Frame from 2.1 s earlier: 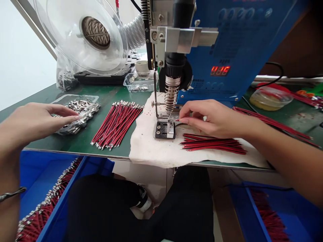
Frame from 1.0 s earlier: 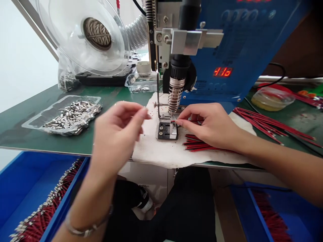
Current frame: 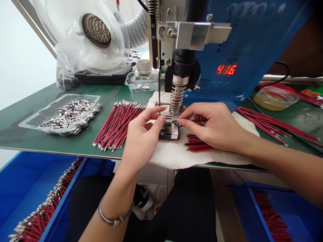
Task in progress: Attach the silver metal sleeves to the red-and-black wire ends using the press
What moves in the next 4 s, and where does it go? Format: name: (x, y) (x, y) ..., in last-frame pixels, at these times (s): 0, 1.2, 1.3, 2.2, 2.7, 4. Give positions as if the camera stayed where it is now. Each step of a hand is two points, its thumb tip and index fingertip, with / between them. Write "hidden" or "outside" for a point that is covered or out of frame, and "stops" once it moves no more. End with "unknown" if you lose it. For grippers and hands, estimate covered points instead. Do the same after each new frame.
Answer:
silver metal sleeve: (166, 116) (171, 121) (171, 121) (172, 123) (172, 120) (170, 119)
left hand: (168, 115)/(166, 111) (171, 120)/(167, 124) (171, 120)/(168, 125) (170, 122)/(166, 126) (171, 119)/(168, 122) (170, 117)/(168, 120)

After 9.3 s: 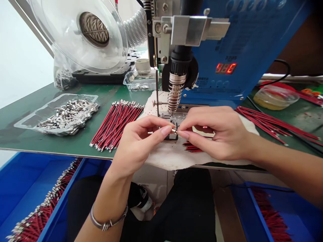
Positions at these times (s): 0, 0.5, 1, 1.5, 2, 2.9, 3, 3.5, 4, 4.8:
red-and-black wire: (198, 131) (198, 132) (198, 131) (197, 130) (197, 129) (200, 117) (199, 118) (198, 119) (196, 118) (194, 120)
silver metal sleeve: (174, 130) (174, 130) (174, 130) (174, 130) (174, 129) (164, 117) (165, 117) (167, 118) (168, 119) (169, 120)
left hand: (173, 127)/(172, 128) (174, 127)/(173, 129) (173, 128)/(174, 129) (173, 128)/(173, 129) (174, 129)/(174, 128) (166, 116)/(163, 118) (166, 117)/(163, 119) (166, 118)/(164, 119) stops
right hand: (182, 132)/(182, 141) (183, 132)/(185, 140) (183, 130)/(184, 137) (182, 130)/(184, 138) (184, 130)/(186, 138) (187, 116)/(181, 122) (189, 117)/(180, 120) (185, 119)/(182, 124) (184, 121)/(182, 122) (183, 120)/(182, 125)

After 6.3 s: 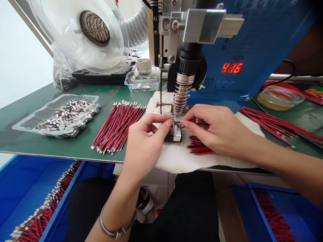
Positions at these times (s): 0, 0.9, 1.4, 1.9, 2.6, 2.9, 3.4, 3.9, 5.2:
left hand: (174, 120)/(171, 122) (174, 120)/(171, 122) (173, 121)/(171, 121) (173, 120)/(170, 122) (173, 122)/(171, 126) (174, 122)/(171, 125) (165, 116)/(166, 129) (164, 119)/(165, 137) (166, 118)/(165, 137)
right hand: (185, 122)/(186, 128) (185, 123)/(185, 128) (184, 123)/(185, 128) (183, 124)/(181, 123) (188, 123)/(183, 126) stops

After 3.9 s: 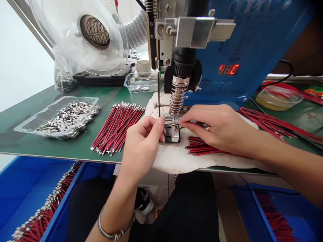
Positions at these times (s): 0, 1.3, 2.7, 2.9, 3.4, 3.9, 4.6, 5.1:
red-and-black wire: (197, 122) (197, 123) (199, 119) (199, 119) (199, 119) (199, 118) (200, 120) (203, 138)
silver metal sleeve: (171, 124) (171, 124) (170, 118) (171, 118) (171, 118) (170, 118) (171, 121) (173, 134)
left hand: (162, 120)/(163, 137) (164, 119)/(163, 138) (162, 120)/(162, 139) (162, 120)/(162, 138) (161, 120)/(161, 139) (161, 118)/(162, 137) (154, 114)/(161, 134) (198, 149)/(201, 166)
right hand: (187, 123)/(181, 128) (186, 124)/(181, 128) (189, 119)/(183, 122) (188, 119)/(183, 122) (187, 120)/(184, 122) (188, 119)/(184, 122) (188, 121)/(183, 125) (192, 136)/(192, 145)

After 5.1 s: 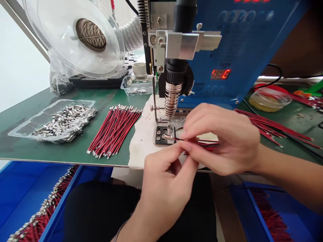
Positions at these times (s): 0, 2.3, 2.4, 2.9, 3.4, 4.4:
silver metal sleeve: hidden hidden hidden hidden (104, 114) (166, 125)
left hand: (192, 151)/(194, 167) (67, 125)/(62, 122) (68, 126)/(63, 124) (73, 127)/(65, 128) (103, 115)/(100, 108) (167, 124)/(165, 125)
right hand: (185, 140)/(185, 149) (185, 127)/(181, 128) (184, 126)/(181, 128) (179, 128)/(175, 129) (179, 127)/(176, 129) (176, 127)/(177, 130)

